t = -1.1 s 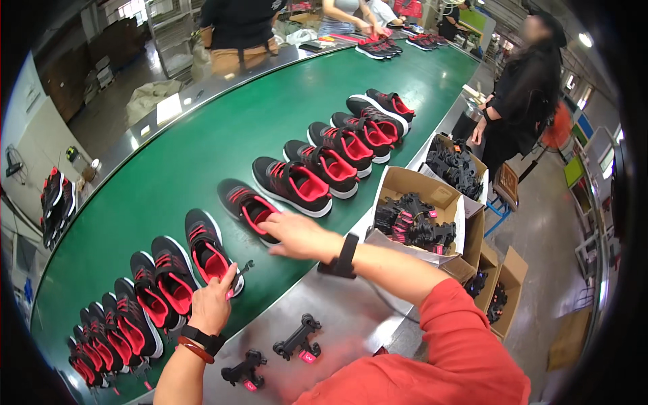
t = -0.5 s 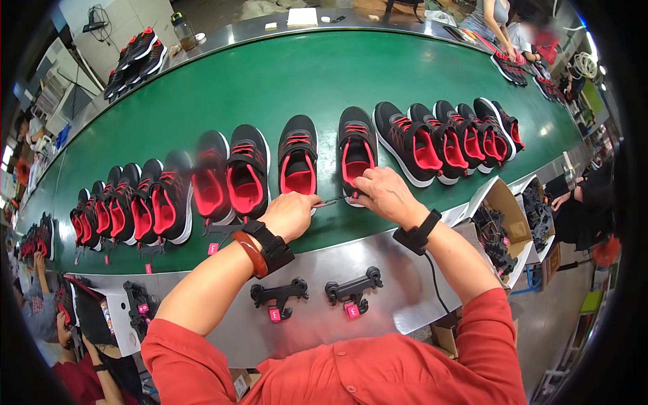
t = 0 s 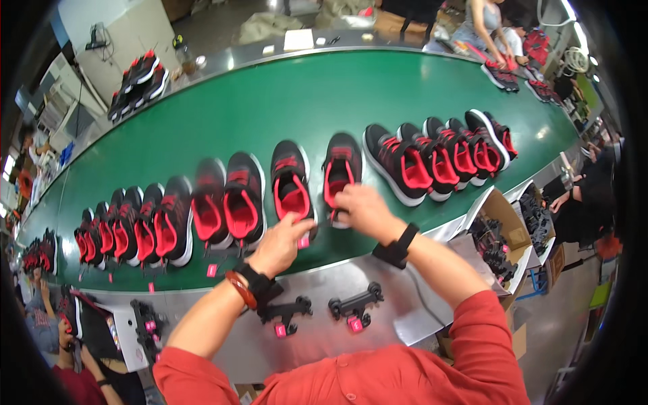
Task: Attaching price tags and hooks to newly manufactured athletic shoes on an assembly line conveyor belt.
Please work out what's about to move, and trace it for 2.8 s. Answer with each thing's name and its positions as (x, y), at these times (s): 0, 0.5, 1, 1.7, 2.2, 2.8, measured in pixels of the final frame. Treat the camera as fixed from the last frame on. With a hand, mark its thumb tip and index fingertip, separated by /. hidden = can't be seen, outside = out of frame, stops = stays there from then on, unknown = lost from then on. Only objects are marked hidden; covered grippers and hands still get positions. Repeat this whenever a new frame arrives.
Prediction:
black and red sneaker: (342, 176) (334, 190) stops
black plastic hook with pink tag: (307, 231) (306, 247) stops
black and red sneaker: (292, 185) (284, 197) stops
left hand: (298, 238)/(313, 225) (265, 287)/(270, 264) (248, 314)/(244, 300) (247, 309)/(251, 296) (252, 311)/(256, 301) (263, 315)/(267, 307)
right hand: (341, 219)/(339, 207) (388, 243)/(385, 235) (390, 236)/(388, 233) (382, 235)/(380, 232) (388, 237)/(387, 234) (398, 232)/(396, 229)

